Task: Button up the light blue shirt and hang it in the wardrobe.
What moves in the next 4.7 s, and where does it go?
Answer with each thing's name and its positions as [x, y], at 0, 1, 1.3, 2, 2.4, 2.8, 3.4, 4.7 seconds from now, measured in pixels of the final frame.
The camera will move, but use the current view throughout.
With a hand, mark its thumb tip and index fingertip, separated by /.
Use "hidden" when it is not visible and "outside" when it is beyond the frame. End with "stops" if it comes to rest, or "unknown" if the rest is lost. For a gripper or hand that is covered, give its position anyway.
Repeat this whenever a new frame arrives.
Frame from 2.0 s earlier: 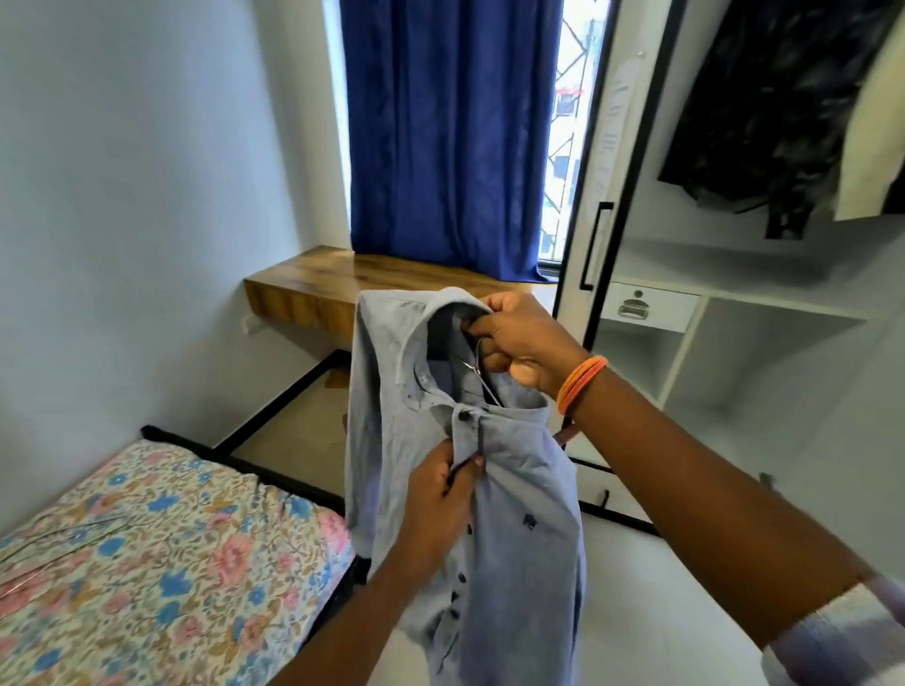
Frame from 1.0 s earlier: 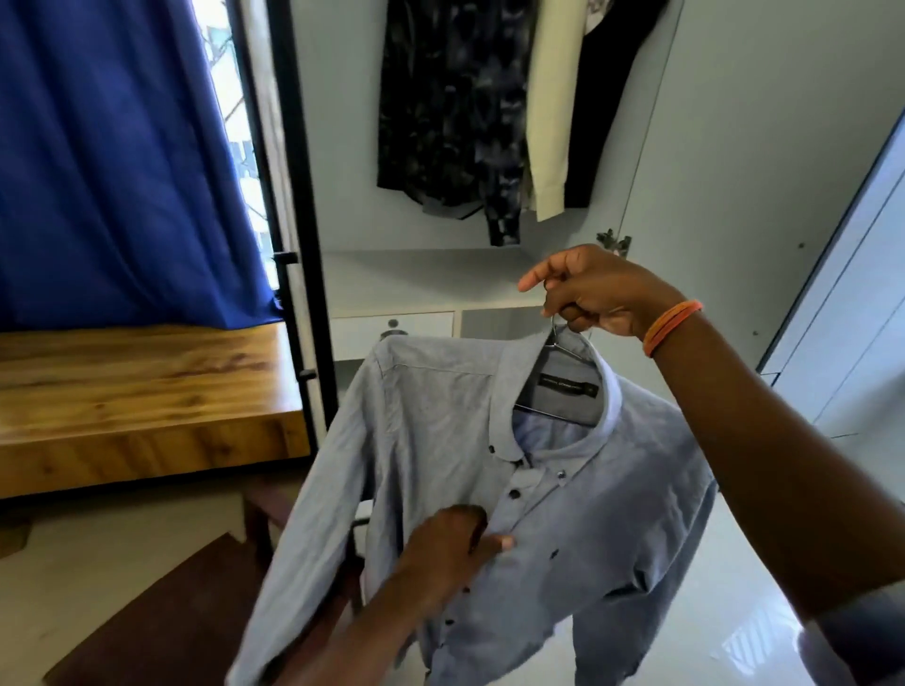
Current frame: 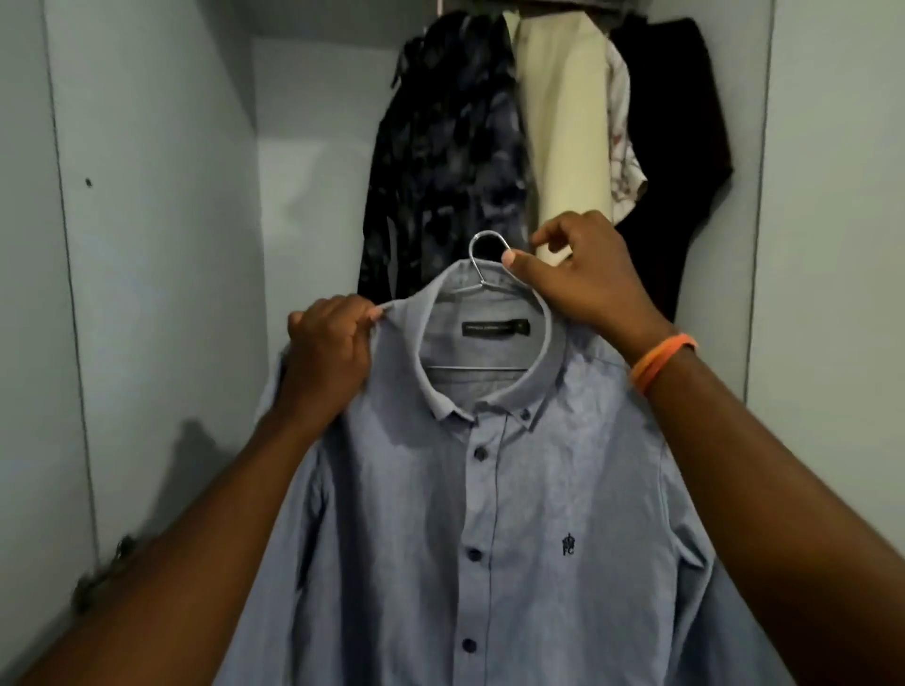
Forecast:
light blue shirt on a hanger: [488, 523] [412, 228] [426, 208] [434, 200] [433, 220] [419, 247] [489, 160] hidden
left hand: [362, 305]/[369, 317] [315, 96]/[314, 114] [415, 87]/[391, 61] [422, 105]/[411, 72] [409, 104]/[407, 109] [430, 198]/[443, 216] [286, 340]/[305, 363] unknown
right hand: [501, 245]/[531, 252] [433, 36]/[438, 33] [447, 17]/[449, 11] [464, 3]/outside [453, 22]/[472, 6] [450, 115]/[468, 113] [397, 272]/[435, 236] unknown

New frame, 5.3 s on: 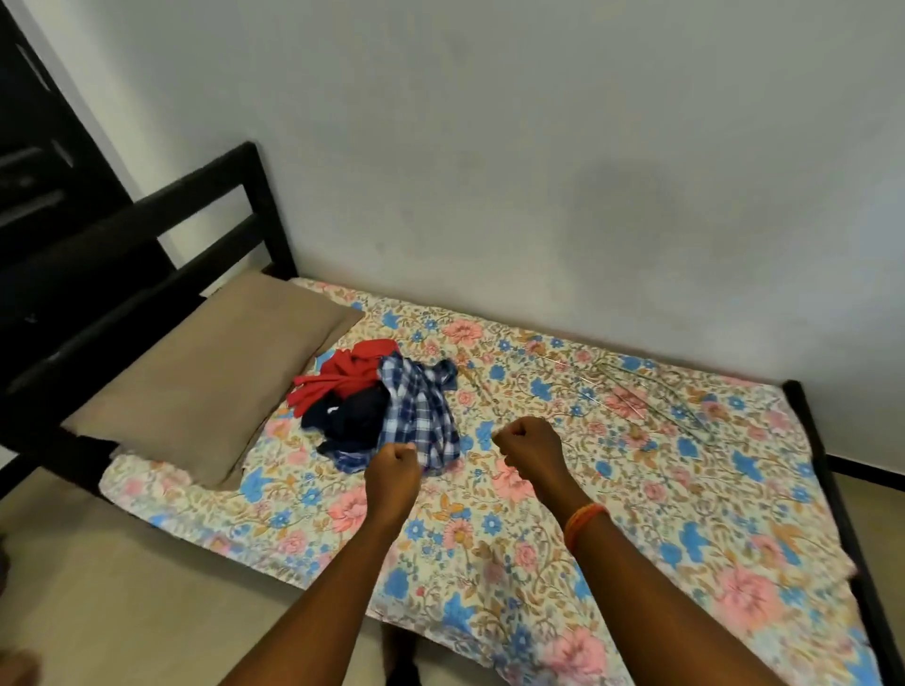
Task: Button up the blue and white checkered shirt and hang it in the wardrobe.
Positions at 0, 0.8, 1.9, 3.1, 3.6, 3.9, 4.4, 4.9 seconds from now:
blue and white checkered shirt: [414, 410] [417, 400] [554, 401] [548, 364] [542, 327] [541, 307] [523, 330] [475, 315]
left hand: [409, 454]/[418, 470] [418, 383]/[407, 394] [570, 336]/[555, 344] [528, 256]/[528, 270] [506, 221]/[509, 186] [478, 188]/[484, 175] [462, 273]/[441, 262] [413, 226]/[433, 231]
right hand: [507, 445]/[527, 460] [419, 416]/[415, 413] [541, 307]/[536, 322] [552, 216]/[562, 212] [588, 227]/[569, 220] [609, 208]/[602, 202] [610, 225]/[616, 245] [493, 193]/[486, 206]

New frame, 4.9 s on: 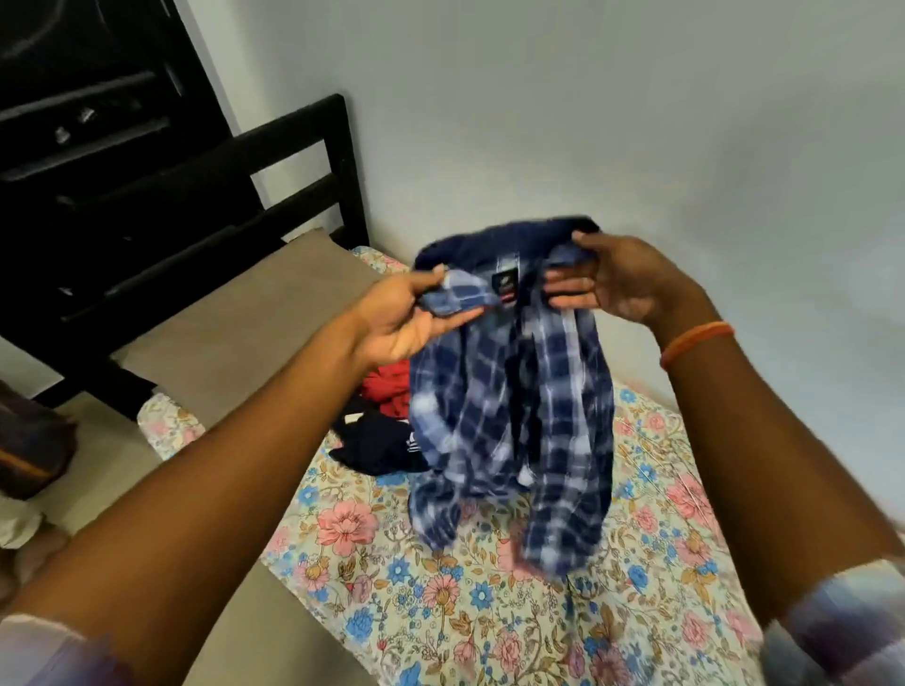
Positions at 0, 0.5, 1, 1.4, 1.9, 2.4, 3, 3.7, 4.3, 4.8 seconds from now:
blue and white checkered shirt: [509, 389] [481, 459] [481, 478] [499, 498] [498, 502] [505, 514] [509, 521] stops
left hand: [441, 272]/[466, 285] [467, 539]/[469, 537] [457, 522]/[451, 522] [466, 550]/[463, 560] [467, 545]/[472, 564] [504, 555]/[511, 568] [502, 557]/[509, 568] [510, 557]/[516, 569] [507, 556]/[512, 567] [516, 556]/[517, 571]
right hand: [572, 240]/[558, 256] [480, 504]/[495, 492] [503, 495]/[506, 493] [513, 537]/[522, 527] [508, 527]/[524, 537] [520, 546]/[518, 547] [533, 552]/[530, 549] [522, 557]/[519, 553] [521, 558]/[516, 560] [517, 564]/[518, 563]

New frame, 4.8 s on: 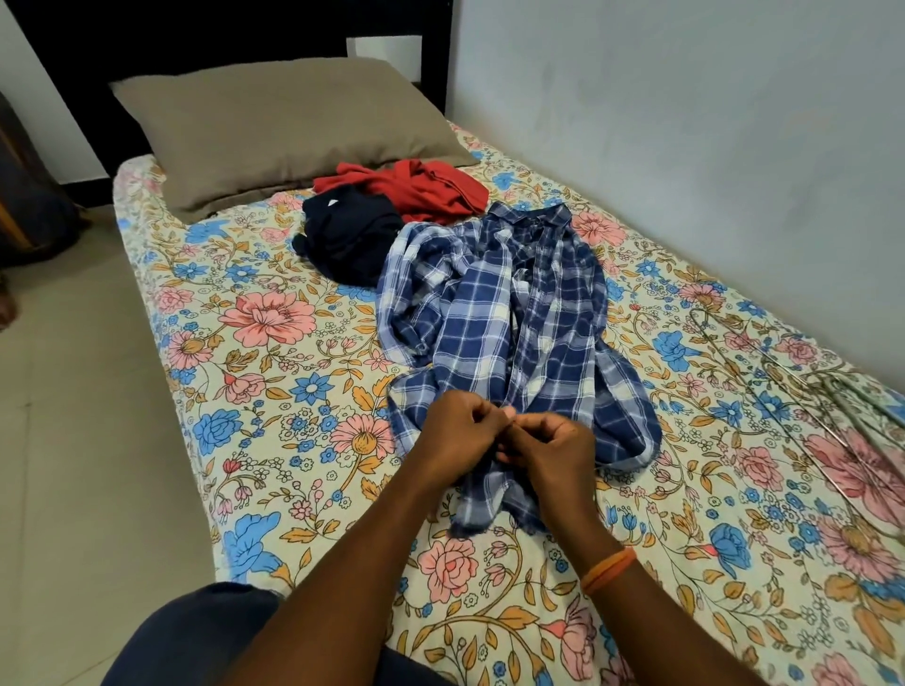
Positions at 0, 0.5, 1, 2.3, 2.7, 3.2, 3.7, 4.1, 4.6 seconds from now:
left hand: [505, 407]/[498, 435] [494, 413]/[495, 425] [489, 407]/[492, 437] [480, 398]/[479, 407] [488, 427]/[477, 427] [495, 396]/[491, 404] [453, 388]/[448, 409] [483, 365]/[478, 353] [487, 368]/[495, 374]
right hand: [502, 421]/[504, 424] [498, 426]/[500, 425] [499, 413]/[496, 429] [502, 399]/[499, 416] [525, 395]/[524, 410] [507, 392]/[518, 389] [519, 392]/[520, 382] [520, 384]/[518, 377] [528, 385]/[522, 393]

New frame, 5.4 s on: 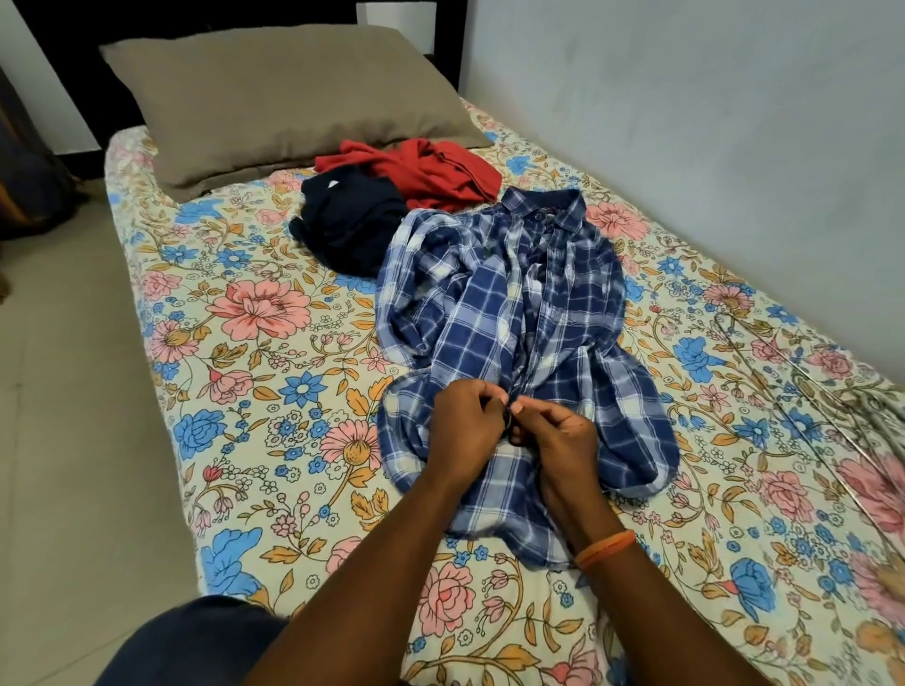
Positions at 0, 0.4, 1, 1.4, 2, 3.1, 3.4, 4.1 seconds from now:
left hand: [499, 392]/[508, 398] [510, 398]/[512, 411] [500, 397]/[495, 400] [507, 392]/[507, 413] [510, 412]/[493, 436] [497, 347]/[487, 368] [498, 350]/[505, 365] [509, 366]/[521, 381]
right hand: [515, 408]/[514, 401] [508, 409]/[510, 403] [511, 403]/[512, 402] [517, 398]/[512, 401] [526, 375]/[530, 390] [538, 375]/[537, 381] [540, 374]/[536, 379] [527, 382]/[522, 380]

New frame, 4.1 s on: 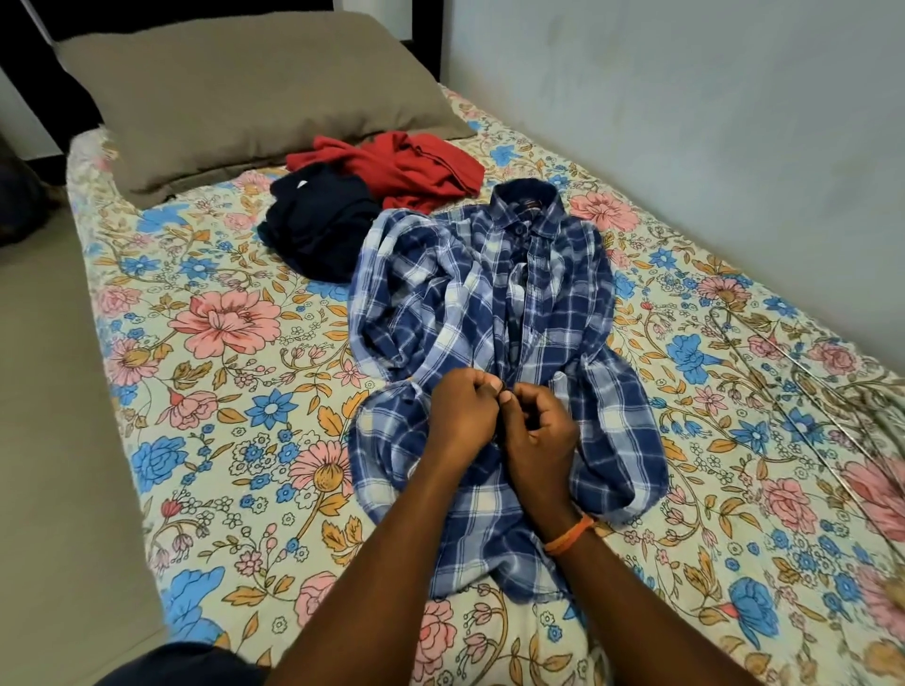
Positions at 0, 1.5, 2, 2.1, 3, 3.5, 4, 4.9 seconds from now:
left hand: [490, 378]/[503, 393] [489, 383]/[499, 395] [485, 385]/[492, 393] [491, 391]/[498, 389] [500, 322]/[491, 328] [495, 339]/[492, 323] [501, 373]/[508, 382] [495, 386]/[502, 395]
right hand: [509, 394]/[504, 393] [510, 397]/[502, 402] [514, 395]/[507, 397] [529, 379]/[528, 380] [550, 338]/[553, 333] [544, 347]/[544, 347] [523, 377]/[518, 378] [502, 395]/[502, 391]

